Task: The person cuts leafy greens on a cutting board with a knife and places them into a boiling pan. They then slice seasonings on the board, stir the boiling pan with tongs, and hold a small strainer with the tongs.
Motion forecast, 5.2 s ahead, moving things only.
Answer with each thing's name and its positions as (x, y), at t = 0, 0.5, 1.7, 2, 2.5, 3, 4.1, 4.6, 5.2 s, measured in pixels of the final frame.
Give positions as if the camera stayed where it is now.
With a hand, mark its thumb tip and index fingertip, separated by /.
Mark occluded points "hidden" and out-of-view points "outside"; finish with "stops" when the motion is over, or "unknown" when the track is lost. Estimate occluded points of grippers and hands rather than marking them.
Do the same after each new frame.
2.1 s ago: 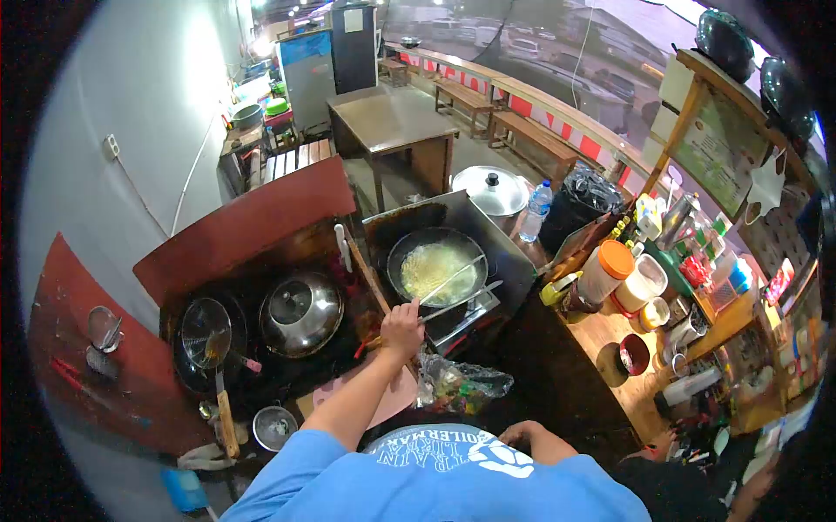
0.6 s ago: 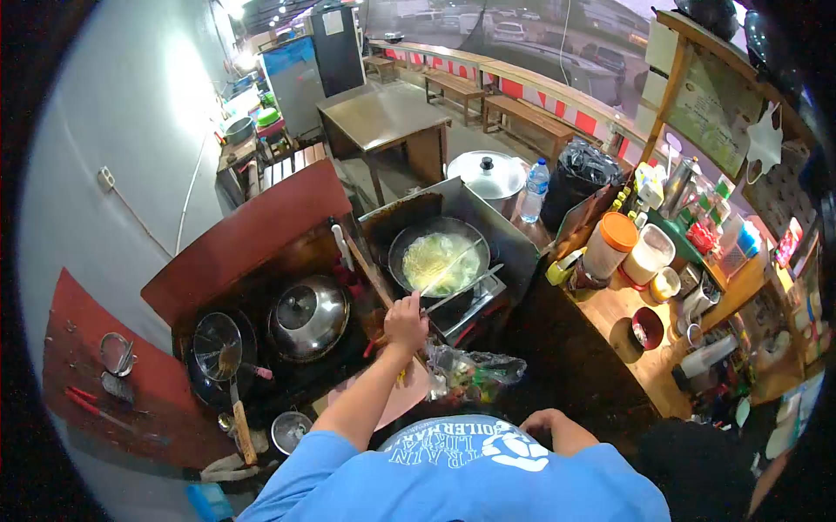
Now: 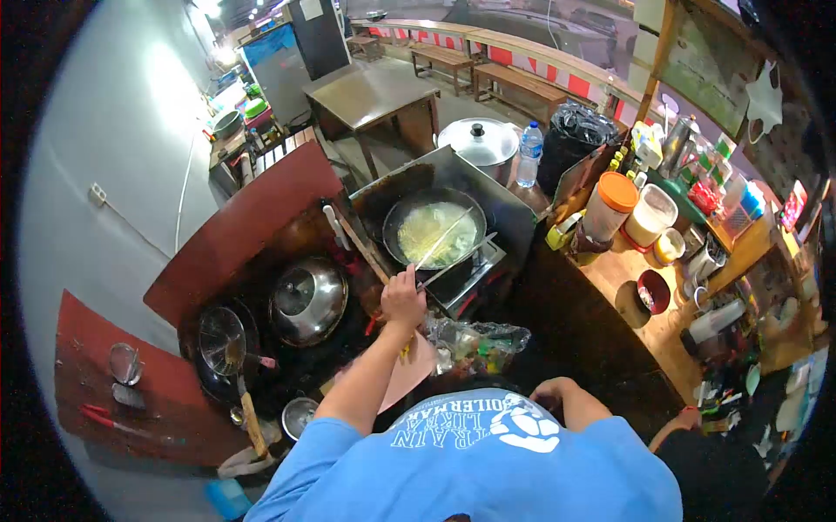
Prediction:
metal slotted tongs: (445, 253) (447, 253) (441, 256) (433, 260) (431, 261) (386, 305) (293, 419) (314, 417) (309, 340)
small round mesh strainer: (300, 418) (300, 418) (300, 418) (300, 418) (300, 418) (300, 418) (300, 418) (342, 420) (355, 360)
left hand: (420, 289)/(412, 265) (423, 290)/(413, 266) (419, 288)/(406, 267) (417, 290)/(406, 268) (410, 289)/(402, 272) (382, 344)/(367, 328) (313, 438)/(306, 440) (337, 439)/(330, 439) (330, 385)/(318, 376)
right hand: (527, 405)/(528, 410) (533, 406)/(535, 412) (570, 345)/(570, 349) (606, 297)/(604, 302) (545, 371)/(550, 369) (521, 378)/(525, 376) (484, 393)/(490, 396) (436, 400)/(443, 394) (380, 349)/(390, 350)

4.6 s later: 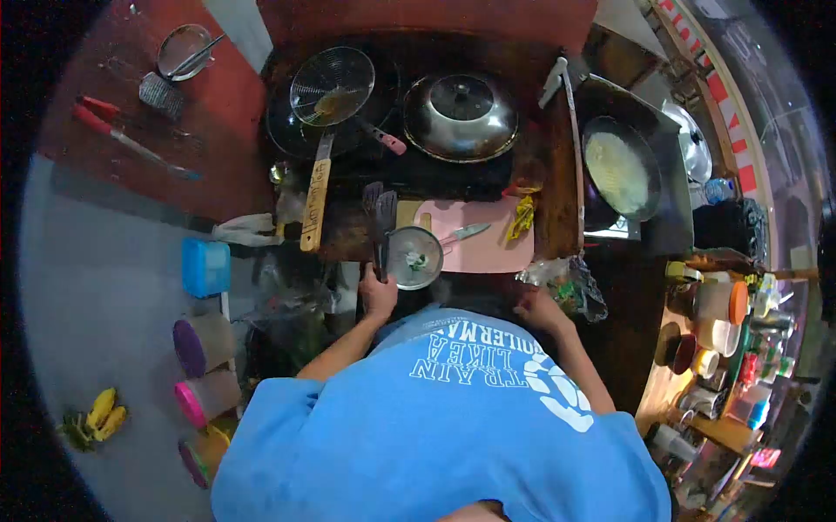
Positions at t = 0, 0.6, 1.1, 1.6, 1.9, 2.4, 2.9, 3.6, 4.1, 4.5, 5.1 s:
metal slotted tongs: (380, 232) (490, 168) (544, 215) (564, 214) (572, 215) (577, 222) (565, 226) (560, 246) (564, 247) (570, 249) (591, 243)
small round mesh strainer: (411, 257) (517, 228) (589, 207) (606, 205) (608, 203) (615, 206) (614, 206) (607, 204) (604, 201) (605, 199) (646, 236)
left hand: (387, 271)/(378, 266) (473, 233)/(463, 211) (507, 247)/(510, 225) (525, 247)/(530, 224) (535, 246)/(538, 223) (538, 251)/(542, 228) (528, 247)/(527, 250) (532, 256)/(518, 280) (539, 253)/(530, 281) (546, 251)/(537, 291) (557, 250)/(555, 269)
right hand: (516, 309)/(523, 309) (552, 241)/(553, 247) (612, 238)/(607, 250) (627, 240)/(618, 251) (630, 240)/(621, 251) (634, 243)/(625, 252) (629, 244)/(616, 250) (622, 243)/(608, 248) (614, 240)/(600, 247) (610, 239)/(598, 246) (651, 275)/(636, 278)

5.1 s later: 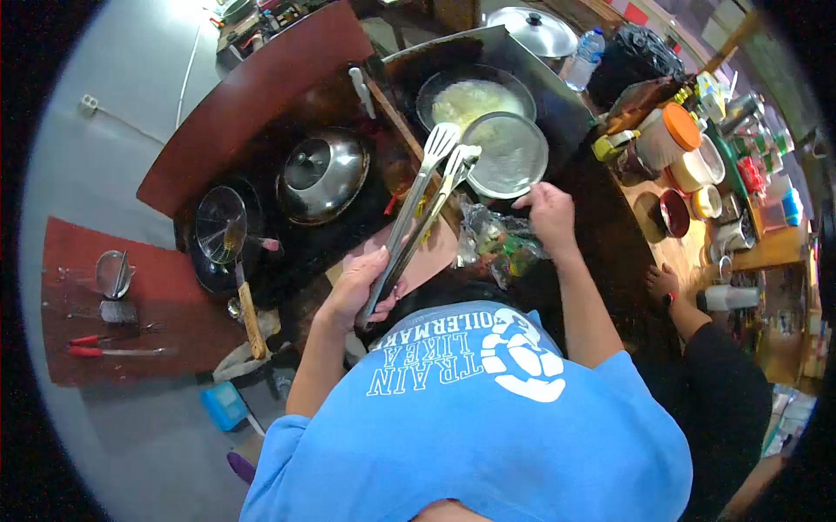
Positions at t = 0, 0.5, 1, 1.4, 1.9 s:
metal slotted tongs: (418, 215) (475, 242) (490, 249) (495, 228) (516, 223)
small round mesh strainer: (503, 154) (597, 183) (598, 199) (588, 201) (547, 186)
left hand: (383, 248)/(404, 260) (444, 272)/(445, 265) (459, 283)/(454, 251) (462, 266)/(463, 243) (482, 251)/(485, 241)
right hand: (533, 184)/(522, 198) (612, 216)/(597, 226) (614, 231)/(600, 240) (605, 230)/(594, 239) (576, 216)/(565, 225)

